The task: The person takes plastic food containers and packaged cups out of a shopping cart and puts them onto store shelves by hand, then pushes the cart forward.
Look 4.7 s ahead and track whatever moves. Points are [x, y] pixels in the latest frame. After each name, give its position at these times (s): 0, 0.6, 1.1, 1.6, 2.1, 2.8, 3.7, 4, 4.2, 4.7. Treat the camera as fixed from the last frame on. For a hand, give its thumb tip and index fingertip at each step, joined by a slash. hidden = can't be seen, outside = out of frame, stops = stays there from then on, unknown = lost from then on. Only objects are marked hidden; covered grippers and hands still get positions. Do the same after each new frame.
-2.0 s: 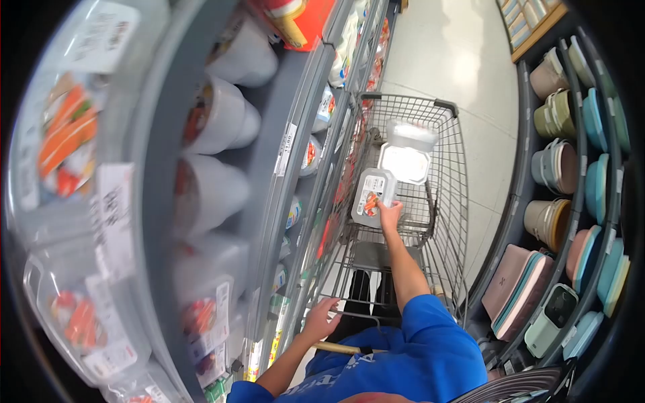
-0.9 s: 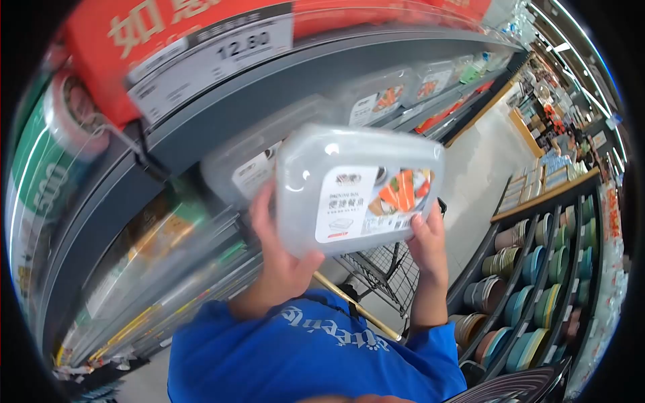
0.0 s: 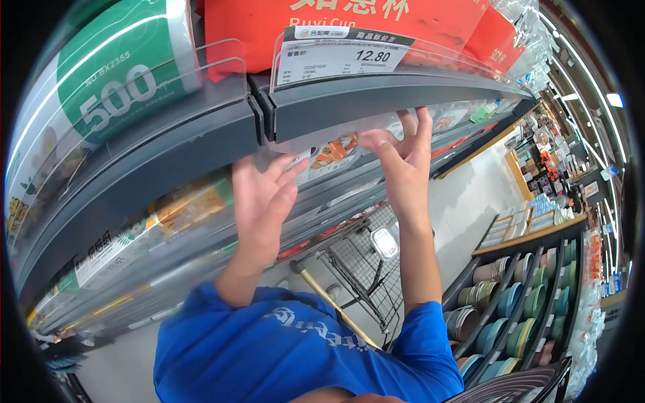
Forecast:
wire shopping cart: [361, 264] [361, 264] [361, 264] [361, 264] [374, 260] [371, 257] [377, 257] [375, 259] [376, 259] [380, 256]
left hand: [290, 187]/[252, 124] [314, 189]/[260, 116] [297, 172]/[264, 121] [322, 247]/[306, 208] [327, 206]/[291, 151] [319, 180]/[266, 136] [326, 279]/[335, 259] [325, 280]/[330, 263] [328, 273]/[327, 264] [344, 264]/[334, 263]
right hand: [379, 135]/[407, 99] [389, 133]/[410, 108] [371, 127]/[392, 97] [412, 224]/[429, 213] [387, 331]/[399, 335] [392, 323]/[396, 325] [371, 323]/[389, 317] [354, 334]/[369, 317] [353, 334]/[365, 318] [364, 326]/[384, 309]

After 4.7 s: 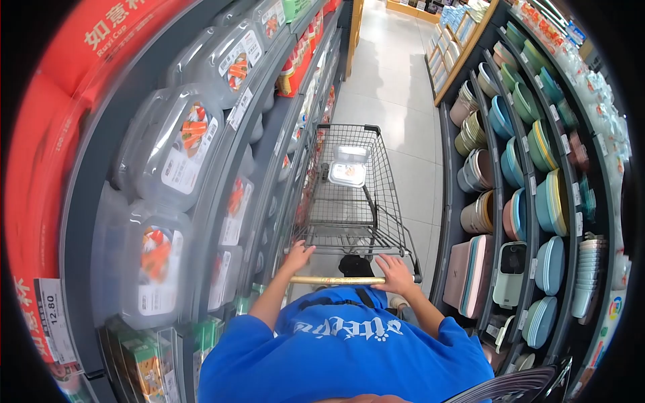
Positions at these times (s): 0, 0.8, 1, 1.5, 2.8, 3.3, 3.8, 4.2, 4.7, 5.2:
wire shopping cart: [349, 196] [370, 159] [373, 147] [388, 126] [374, 89] [368, 75] [365, 67] [367, 62] [369, 51] [372, 44]
left hand: [313, 248]/[308, 252] [321, 208]/[315, 218] [326, 189]/[321, 206] [337, 155]/[332, 179] [338, 134]/[332, 137] [344, 118]/[336, 124] [349, 108]/[336, 111] [351, 100]/[338, 105] [353, 86]/[341, 92] [354, 75]/[348, 81]
right hand: [374, 287]/[378, 258] [388, 248]/[389, 230] [391, 234]/[394, 219] [401, 205]/[403, 200] [396, 157]/[398, 153] [398, 138]/[401, 135] [400, 127]/[404, 124] [400, 118]/[405, 115] [399, 100]/[403, 98] [398, 87]/[401, 85]

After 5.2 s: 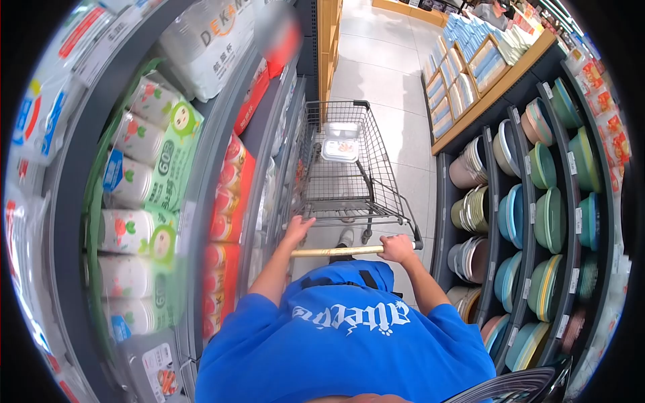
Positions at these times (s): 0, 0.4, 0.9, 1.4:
wire shopping cart: [345, 169] [348, 149] [352, 128] [354, 127]
left hand: [315, 220]/[308, 220] [316, 197]/[306, 198] [317, 170]/[314, 178] [315, 181]/[313, 181]
right hand: [380, 253]/[386, 245] [382, 229]/[387, 222] [383, 201]/[388, 195] [388, 201]/[391, 195]

